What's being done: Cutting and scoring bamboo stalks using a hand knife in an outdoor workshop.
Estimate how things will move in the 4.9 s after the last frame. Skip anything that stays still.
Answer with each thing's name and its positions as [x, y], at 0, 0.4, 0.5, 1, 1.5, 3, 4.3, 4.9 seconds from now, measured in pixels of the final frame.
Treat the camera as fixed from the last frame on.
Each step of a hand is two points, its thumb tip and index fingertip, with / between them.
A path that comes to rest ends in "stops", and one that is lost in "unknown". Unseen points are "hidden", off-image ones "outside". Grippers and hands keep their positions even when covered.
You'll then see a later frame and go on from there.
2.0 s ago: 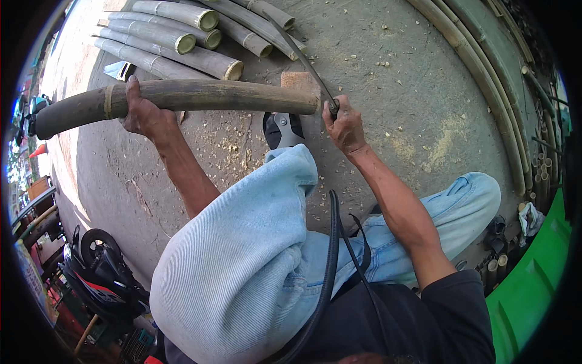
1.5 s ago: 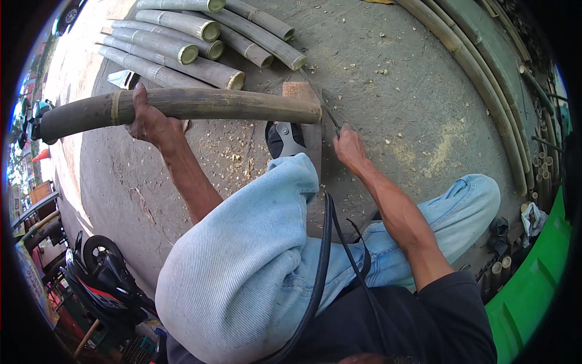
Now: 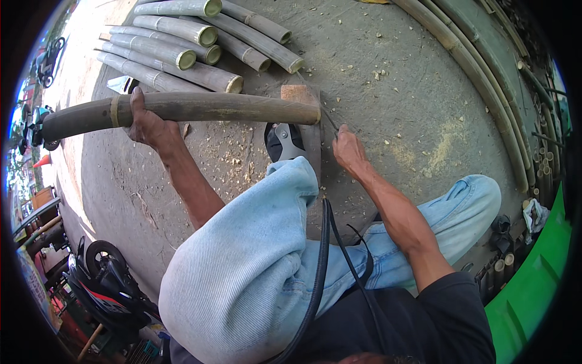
long knife with black handle: [325, 111] [315, 104] [313, 107] [320, 110] [323, 110] [324, 109] [324, 117] [316, 108]

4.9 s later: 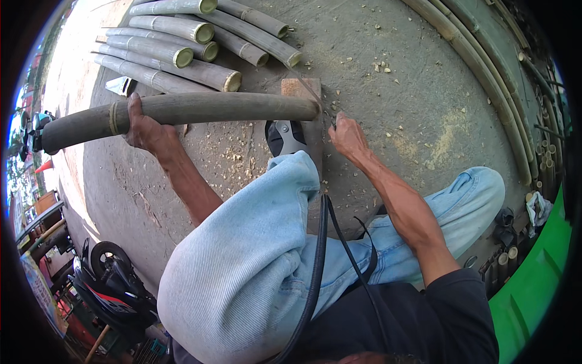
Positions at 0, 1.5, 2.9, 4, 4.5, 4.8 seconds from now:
long knife with black handle: [318, 102] [329, 102] [455, 91] [447, 91] [448, 89] [443, 88]
brownish bamboo section: [182, 108] [183, 94] outside stops
gray-green bamboo section: [248, 30] [248, 30] [248, 30] [245, 26] [247, 19] [235, 27]
left hand: [135, 98]/[133, 106] [135, 107]/[136, 92] [282, 69]/[261, 68] [298, 54]/[287, 64] [277, 44]/[285, 45] [288, 40]/[287, 45]
right hand: [330, 125]/[338, 121] [335, 124]/[343, 124] [449, 111]/[451, 120] [445, 111]/[448, 119] stops

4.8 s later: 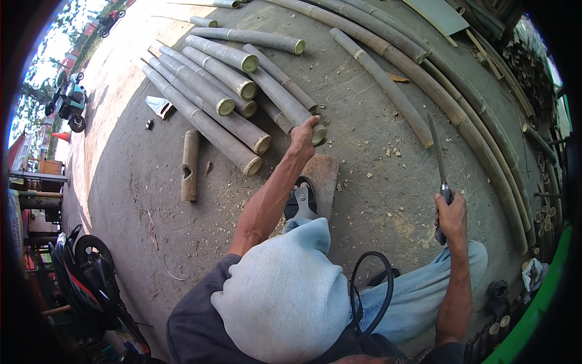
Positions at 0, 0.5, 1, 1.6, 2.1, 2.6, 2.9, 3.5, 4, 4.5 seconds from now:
long knife with black handle: [442, 173] [438, 167] [448, 174] [457, 164] [444, 167] [344, 164] [339, 152] [342, 157] [347, 140] [348, 147]
gray-green bamboo section: [280, 97] [346, 156] [349, 148] [348, 141] [344, 142] [355, 146] [354, 143] [355, 145] [348, 142] [355, 145]
left hand: [319, 118]/[318, 121] [387, 238]/[384, 232] [330, 139]/[342, 127] [330, 158]/[325, 140] [332, 176]/[317, 151] [302, 212]/[291, 191] [312, 213]/[298, 195] [317, 219]/[302, 195] [312, 217]/[302, 193] [320, 219]/[315, 203]
right hand: [439, 194]/[442, 200] [436, 191]/[438, 197] [443, 193]/[445, 199] [450, 188]/[452, 194] [438, 189]/[444, 193] [361, 189]/[367, 184] [357, 180]/[362, 176] [368, 180]/[370, 175] [364, 174]/[369, 171] [364, 176]/[368, 172]

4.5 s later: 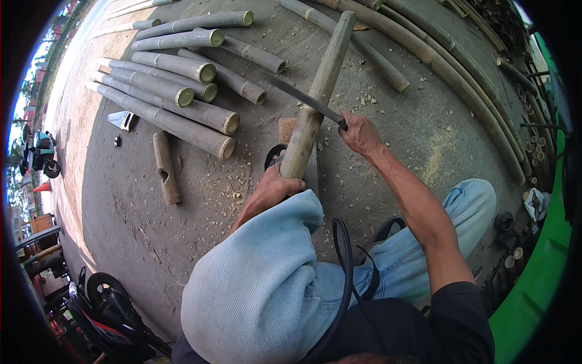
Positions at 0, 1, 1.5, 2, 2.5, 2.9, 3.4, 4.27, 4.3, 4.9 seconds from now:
long knife with black handle: [313, 104] [297, 118] [289, 138] [309, 97] [290, 147] [308, 99] [304, 113] [319, 99] [312, 110] [308, 119]
gray-green bamboo section: [319, 96] [313, 97] [307, 100] [311, 98] [311, 96] [315, 97] stops
left hand: [303, 185]/[293, 170] [293, 181]/[295, 173] [286, 182]/[296, 175] [295, 179]/[295, 170] [305, 184]/[290, 162] [302, 184]/[288, 161] [303, 181]/[296, 163] [299, 181]/[302, 170] [298, 181]/[301, 170] [294, 183]/[300, 176]

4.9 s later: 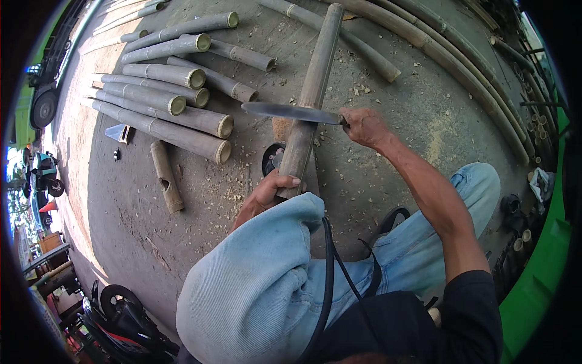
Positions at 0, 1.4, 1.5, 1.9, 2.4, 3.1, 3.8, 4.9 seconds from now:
long knife with black handle: [307, 115] [331, 92] [302, 141] [314, 107] [310, 114] [315, 106] [322, 101] [335, 86]
gray-green bamboo section: [312, 96] [325, 92] [318, 91] [325, 92] stops
left hand: [296, 180]/[303, 172] [307, 183]/[288, 156] [307, 182]/[288, 156] [308, 181]/[292, 159] [308, 178]/[295, 155] [308, 179]/[303, 160] [298, 172]/[308, 162] [315, 179]/[307, 159]

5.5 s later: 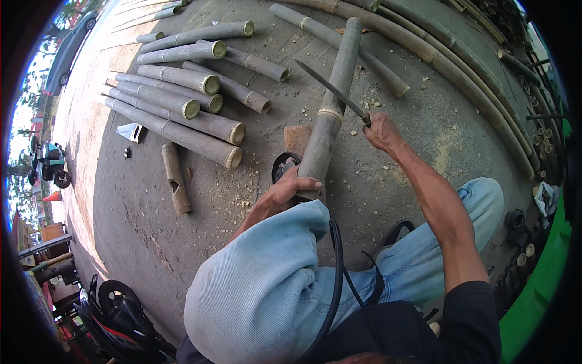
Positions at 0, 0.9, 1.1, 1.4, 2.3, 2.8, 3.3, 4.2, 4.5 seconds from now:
long knife with black handle: [343, 97] [394, 86] [395, 86] [395, 97] [371, 115] [344, 139] [333, 151] [313, 153] [300, 151]
gray-green bamboo section: [335, 104] [282, 126] [268, 131] [266, 136] [236, 110] [173, 122] [182, 146] [184, 166] [180, 176]
left hand: [318, 184]/[317, 173] [230, 201]/[223, 183] [212, 200]/[205, 183] [227, 191]/[210, 203] [175, 154]/[174, 152] [147, 108]/[139, 120] [127, 135]/[118, 144] [124, 186]/[122, 156] [126, 202]/[120, 164]
right hand: [364, 129]/[365, 126] [400, 114]/[407, 118] [400, 115]/[406, 121] [397, 119]/[402, 128] [366, 134]/[373, 141] [349, 155]/[358, 152] [333, 165]/[340, 165] [326, 169]/[334, 170] [323, 169]/[331, 171]

